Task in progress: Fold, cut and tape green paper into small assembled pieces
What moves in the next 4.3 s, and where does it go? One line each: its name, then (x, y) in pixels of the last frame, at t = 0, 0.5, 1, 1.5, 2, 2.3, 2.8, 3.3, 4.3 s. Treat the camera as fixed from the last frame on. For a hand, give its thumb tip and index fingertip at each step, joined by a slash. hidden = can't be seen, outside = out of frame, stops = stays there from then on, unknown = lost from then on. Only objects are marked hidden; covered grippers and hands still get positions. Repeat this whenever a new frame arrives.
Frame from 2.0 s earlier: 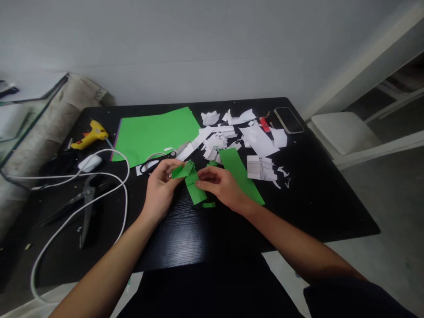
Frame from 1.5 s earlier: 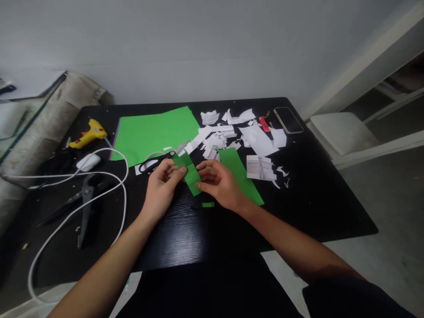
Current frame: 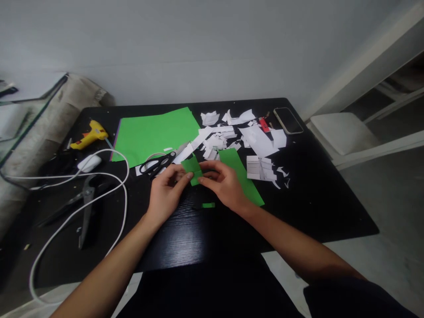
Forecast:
creased green paper strip: (193, 170) (193, 176) (193, 177) (196, 179) (197, 182) (197, 183) (196, 182) (198, 183) (194, 171)
left hand: (192, 174)/(191, 172) (189, 173)/(194, 169) (189, 174)/(192, 170) (196, 178)/(191, 168) (194, 178)/(192, 174) (192, 177)/(190, 175) (190, 174)/(183, 167) (192, 175)/(193, 172) (192, 179)/(192, 175)
right hand: (194, 179)/(199, 166) (196, 177)/(198, 170) (197, 174)/(203, 165) (198, 177)/(196, 174) (200, 175)/(199, 172) (197, 176)/(199, 174) (197, 176)/(201, 167) (199, 175)/(200, 168) (196, 181)/(196, 171)

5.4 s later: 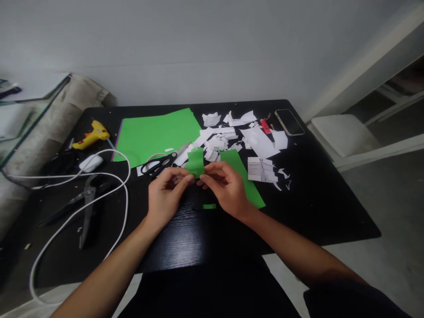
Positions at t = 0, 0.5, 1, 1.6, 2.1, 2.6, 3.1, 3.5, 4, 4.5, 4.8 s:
creased green paper strip: (195, 164) (197, 165) (200, 175) (196, 184) (197, 187) (197, 186) (197, 192) (197, 188) (194, 186) (194, 183) (194, 179)
left hand: (193, 176)/(189, 175) (196, 180)/(186, 169) (193, 179)/(189, 171) (193, 176)/(191, 176) (195, 178)/(193, 177) (194, 176)/(193, 172) (189, 176)/(193, 178) (195, 176)/(194, 176) (191, 172)/(192, 174) (187, 170)/(188, 173) (186, 169)/(186, 168)
right hand: (198, 177)/(204, 171) (205, 168)/(211, 155) (200, 176)/(201, 170) (195, 181)/(200, 176) (195, 179)/(201, 175) (195, 178)/(201, 174) (203, 173)/(199, 175) (195, 179)/(202, 170) (197, 183)/(198, 169) (195, 181)/(202, 166) (196, 183)/(200, 170)

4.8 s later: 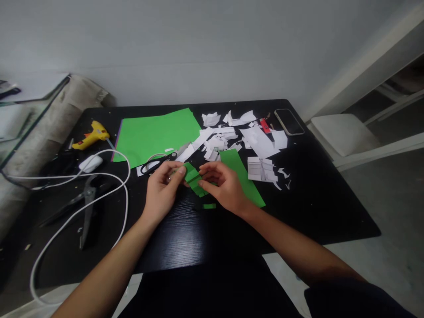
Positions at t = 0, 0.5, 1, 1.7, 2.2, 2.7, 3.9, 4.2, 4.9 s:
creased green paper strip: (194, 179) (192, 176) (200, 189) (200, 188) (195, 186) (196, 187) (198, 186) (199, 189) (197, 184)
left hand: (186, 169)/(186, 168) (193, 176)/(187, 170) (194, 179)/(187, 169) (193, 177)/(193, 172) (191, 175)/(193, 172) (196, 180)/(193, 169) (193, 180)/(195, 169) (192, 181)/(195, 175) (191, 173)/(193, 171)
right hand: (196, 183)/(200, 170) (197, 179)/(199, 176) (195, 180)/(196, 174) (199, 179)/(199, 168) (196, 178)/(200, 176) (199, 173)/(200, 172) (202, 179)/(198, 172) (198, 181)/(197, 171) (197, 181)/(198, 168)

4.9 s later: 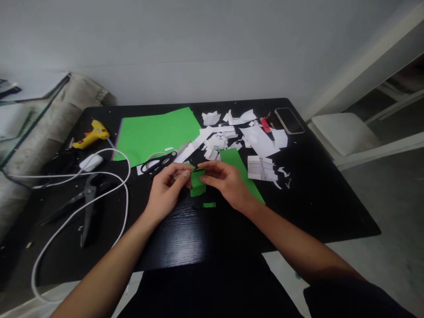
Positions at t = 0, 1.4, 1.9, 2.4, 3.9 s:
left hand: (191, 172)/(193, 170) (191, 177)/(193, 176) (191, 179)/(194, 177) (197, 181)/(196, 183) (194, 181)/(193, 186)
right hand: (197, 179)/(198, 167) (199, 177)/(200, 174) (195, 177)/(201, 171) (198, 182)/(199, 173) (201, 182)/(203, 183)

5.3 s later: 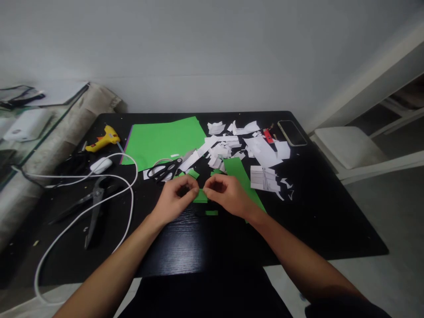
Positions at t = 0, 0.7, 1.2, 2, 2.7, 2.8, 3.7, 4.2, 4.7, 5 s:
creased green paper strip: (201, 196) (194, 193) (197, 194) (198, 192) (205, 190) (205, 190) (201, 189) (202, 183) (198, 192) (199, 191)
left hand: (198, 188)/(197, 192) (192, 185)/(189, 189) (197, 186)/(194, 190) (198, 185)/(196, 189) (200, 186)/(199, 182) (201, 186)/(200, 180) (197, 182)/(200, 181) (199, 187)/(197, 181) (199, 184)/(198, 176) (199, 183)/(199, 179)
right hand: (202, 190)/(205, 191) (206, 186)/(205, 184) (205, 193)/(199, 188) (205, 189)/(201, 187) (205, 182)/(205, 181) (203, 184)/(203, 180) (200, 184)/(207, 186) (204, 178)/(208, 178) (201, 184)/(205, 181) (204, 185)/(206, 183)

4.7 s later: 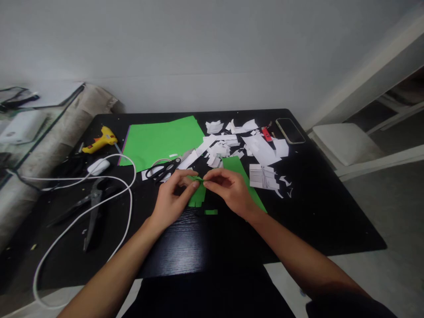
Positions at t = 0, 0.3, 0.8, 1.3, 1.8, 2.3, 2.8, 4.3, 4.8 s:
creased green paper strip: (197, 192) (198, 191) (198, 182) (196, 172) (200, 171) (199, 173) (201, 169) (200, 177) (199, 173)
left hand: (198, 183)/(197, 175) (198, 183)/(198, 179) (197, 187)/(198, 186) (193, 181)/(196, 179) (196, 181)/(197, 174) (195, 183)/(197, 184) (196, 184)/(196, 176) (200, 185)/(197, 178) (200, 185)/(198, 179)
right hand: (200, 184)/(204, 181) (203, 184)/(205, 182) (200, 183)/(204, 179) (199, 187)/(204, 170) (201, 183)/(204, 179) stops

